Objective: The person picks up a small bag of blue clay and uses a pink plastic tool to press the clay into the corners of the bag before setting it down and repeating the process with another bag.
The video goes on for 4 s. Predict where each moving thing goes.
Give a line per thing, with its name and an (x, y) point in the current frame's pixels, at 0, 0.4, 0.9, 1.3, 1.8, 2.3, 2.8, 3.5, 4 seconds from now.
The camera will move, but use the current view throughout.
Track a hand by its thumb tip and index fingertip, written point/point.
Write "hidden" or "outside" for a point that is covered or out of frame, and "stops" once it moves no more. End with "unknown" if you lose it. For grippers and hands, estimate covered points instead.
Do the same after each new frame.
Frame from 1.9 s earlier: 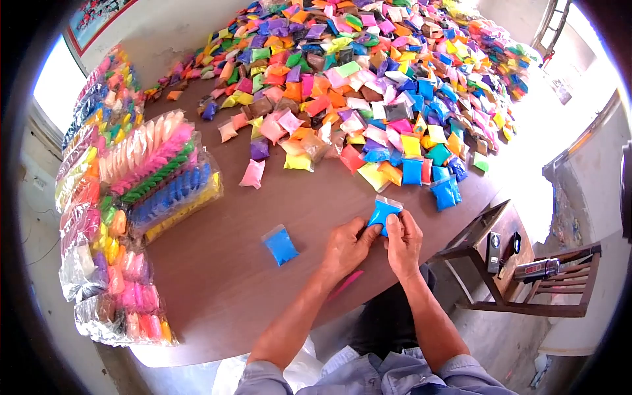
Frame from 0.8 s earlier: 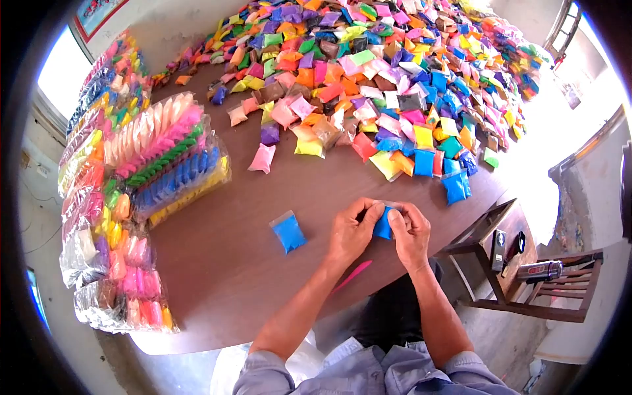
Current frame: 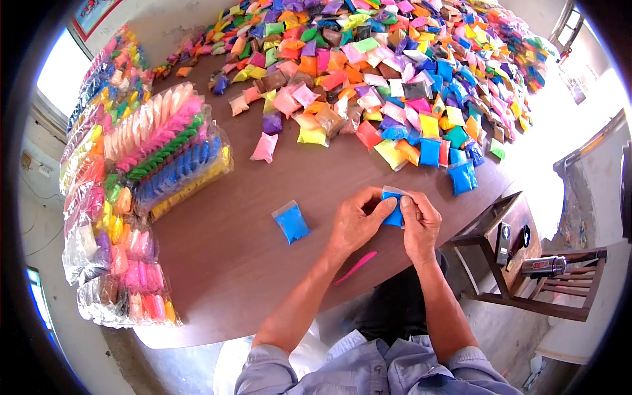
left hand: (389, 198)/(389, 195) (387, 201)/(386, 197) (388, 203)/(385, 199) (390, 207)/(387, 197) (391, 208)/(388, 197) (392, 211)/(389, 195) (391, 205)/(390, 196) (387, 201)/(387, 196) (387, 199)/(385, 198)

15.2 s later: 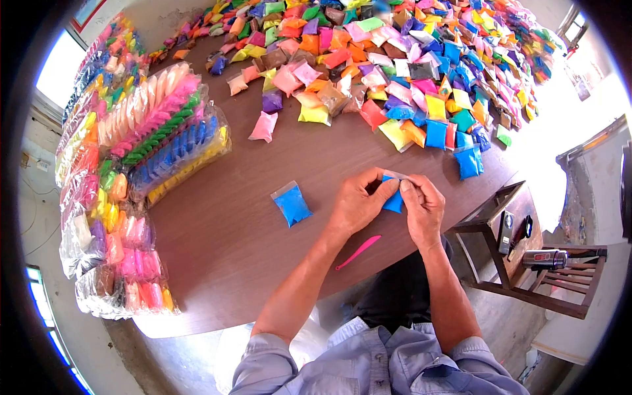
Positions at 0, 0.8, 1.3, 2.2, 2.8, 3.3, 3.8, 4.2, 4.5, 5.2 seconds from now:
small bag of blue clay: (393, 193) (392, 189) (390, 252) (385, 292) (387, 301) (382, 300) (384, 298) (384, 297) (381, 296) (380, 292)
left hand: (396, 183)/(394, 181) (392, 184)/(391, 180) (392, 259)/(386, 246) (381, 299)/(372, 289) (391, 302)/(384, 293) (380, 294)/(375, 288) (376, 293)/(369, 286) (386, 294)/(380, 285) (382, 293)/(373, 284) (379, 294)/(372, 285)
right hand: (403, 183)/(400, 182) (402, 184)/(400, 180) (400, 246)/(394, 238) (396, 288)/(388, 282) (388, 294)/(382, 290) (388, 290)/(382, 287) stops

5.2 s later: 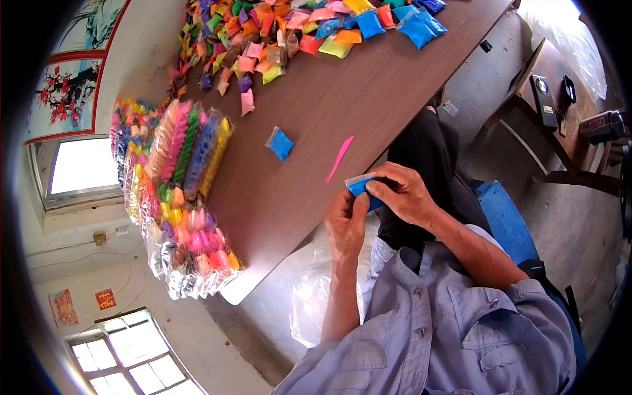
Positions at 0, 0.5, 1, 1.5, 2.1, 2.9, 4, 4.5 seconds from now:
small bag of blue clay: (366, 192) (364, 189) (365, 184) (367, 182) (367, 192) (380, 141) (374, 137) (375, 136)
pink plastic clay tool: (340, 158) (340, 158) (340, 158) (340, 158) (340, 158) (339, 159) (359, 149) (364, 140)
left hand: (363, 194)/(362, 188) (368, 197)/(366, 190) (372, 198)/(365, 188) (371, 197)/(365, 188) (363, 198)/(361, 188) (336, 168)/(328, 164) (354, 152)/(353, 151) (357, 140)/(356, 139)
right hand: (369, 187)/(369, 181) (369, 188)/(368, 179) (371, 185)/(368, 177) (371, 179)/(369, 176) (370, 188)/(369, 184) (382, 129)/(384, 119) (378, 165)/(372, 142) (378, 163)/(373, 140)

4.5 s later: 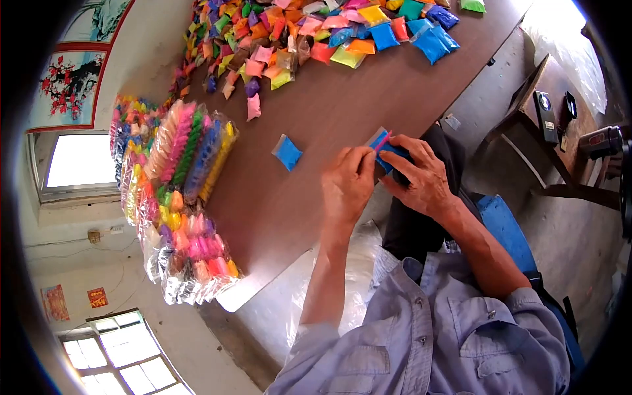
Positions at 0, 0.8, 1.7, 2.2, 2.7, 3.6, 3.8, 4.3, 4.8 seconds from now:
pink plastic clay tool: (375, 153) (358, 146) (355, 160) (363, 157) (374, 141) (354, 156) (375, 167) (324, 175) (370, 173)
left hand: (370, 153)/(368, 152) (357, 148)/(355, 147) (354, 164)/(350, 165) (361, 159)/(359, 156) (372, 143)/(369, 142) (352, 161)/(348, 161) (368, 172)/(364, 171) (323, 182)/(320, 181) (366, 181)/(364, 179)
right hand: (389, 177)/(386, 154) (396, 175)/(388, 156) (399, 173)/(388, 157) (401, 174)/(394, 158) (401, 175)/(394, 161) (397, 173)/(390, 161) stops

